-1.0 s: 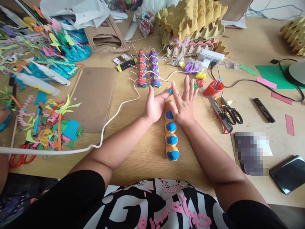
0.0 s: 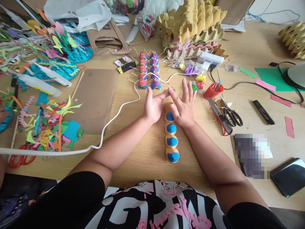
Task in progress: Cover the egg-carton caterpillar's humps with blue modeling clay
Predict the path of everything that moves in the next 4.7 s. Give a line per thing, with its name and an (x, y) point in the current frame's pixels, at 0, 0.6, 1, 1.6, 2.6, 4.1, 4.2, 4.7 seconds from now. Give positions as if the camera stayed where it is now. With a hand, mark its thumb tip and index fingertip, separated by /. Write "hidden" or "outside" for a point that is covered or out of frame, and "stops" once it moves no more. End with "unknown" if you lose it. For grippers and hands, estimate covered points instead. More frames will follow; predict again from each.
small piece of blue clay: (170, 92) (169, 91) (169, 88) (169, 93) (172, 89) (177, 100) (183, 97) (191, 95)
left hand: (147, 85)/(173, 82) (146, 85)/(171, 81) (146, 85)/(170, 81) (147, 85)/(172, 82) (153, 80)/(172, 90) (162, 86)/(173, 99) (160, 84)/(173, 98) (171, 91)/(164, 99)
right hand: (167, 105)/(168, 86) (164, 107)/(166, 88) (166, 105)/(167, 87) (169, 103)/(170, 86) (170, 103)/(170, 86) (173, 100)/(171, 96) (179, 96)/(177, 94) (188, 91)/(182, 97)

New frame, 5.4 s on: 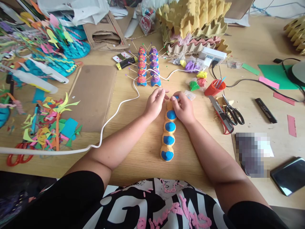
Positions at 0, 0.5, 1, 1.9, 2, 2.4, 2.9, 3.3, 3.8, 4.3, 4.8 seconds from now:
small piece of blue clay: (176, 97) (179, 96) (177, 97) (176, 97) (176, 97) (175, 99) (173, 96) (171, 95) (171, 95) (170, 96) (174, 97)
left hand: (166, 86)/(168, 92) (171, 94)/(170, 92) (176, 102)/(178, 93) (173, 95)/(176, 92) (176, 98)/(177, 92) (177, 101)/(177, 99) (176, 95)/(172, 99) (174, 94)/(170, 96) (173, 94)/(169, 95) (174, 95)/(171, 96) (173, 95)/(172, 100)
right hand: (171, 96)/(171, 99) (173, 94)/(174, 96) (179, 93)/(178, 106) (179, 93)/(177, 105) (179, 92)/(177, 106) (182, 94)/(177, 109) (178, 91)/(175, 104) (178, 90)/(176, 105) (177, 90)/(177, 104) (172, 93)/(175, 102) (178, 92)/(180, 104)

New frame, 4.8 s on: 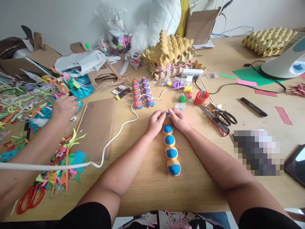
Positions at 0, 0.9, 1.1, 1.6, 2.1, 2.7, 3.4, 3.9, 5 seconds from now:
left hand: (166, 111)/(167, 115) (164, 112)/(165, 117) (165, 113)/(165, 116) (165, 112)/(165, 116) (164, 112)/(165, 116) (163, 112)/(165, 116) (159, 108)/(160, 111) (162, 110)/(163, 111) (165, 110)/(165, 111)
right hand: (168, 109)/(174, 118) (164, 111)/(171, 119) (164, 111)/(170, 119) (164, 111)/(170, 118) (164, 110)/(170, 118) (164, 111)/(169, 118) (163, 113)/(169, 119) (165, 112)/(168, 114) (166, 113)/(167, 113)

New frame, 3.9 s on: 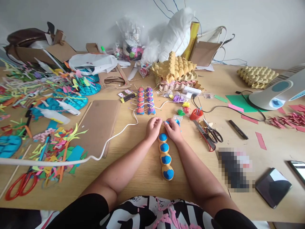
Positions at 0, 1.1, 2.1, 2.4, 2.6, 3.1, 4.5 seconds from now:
right hand: (164, 122)/(166, 124) (164, 123)/(165, 123) (163, 122)/(166, 129) (164, 121)/(168, 129) (164, 121)/(166, 123) (165, 120)/(166, 124) (168, 117)/(170, 126)

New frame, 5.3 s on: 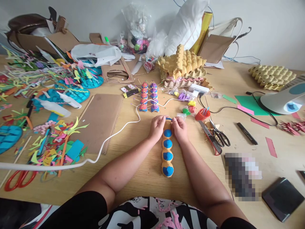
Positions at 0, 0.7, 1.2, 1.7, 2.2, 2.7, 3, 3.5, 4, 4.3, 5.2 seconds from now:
right hand: (172, 116)/(172, 123) (176, 116)/(172, 122) (171, 117)/(170, 122) (173, 116)/(171, 121) (171, 117)/(171, 123) (171, 123)/(173, 127) (171, 121)/(171, 122) (169, 127)/(165, 120) (172, 123)/(171, 117) (171, 122)/(170, 116) (174, 117)/(171, 115)

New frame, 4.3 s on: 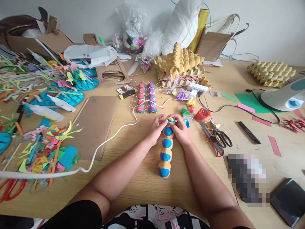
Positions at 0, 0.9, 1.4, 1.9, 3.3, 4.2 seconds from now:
right hand: (169, 123)/(169, 117) (173, 118)/(169, 116) (170, 120)/(169, 117) (168, 122)/(169, 118) (174, 120)/(171, 116) (172, 121)/(171, 117)

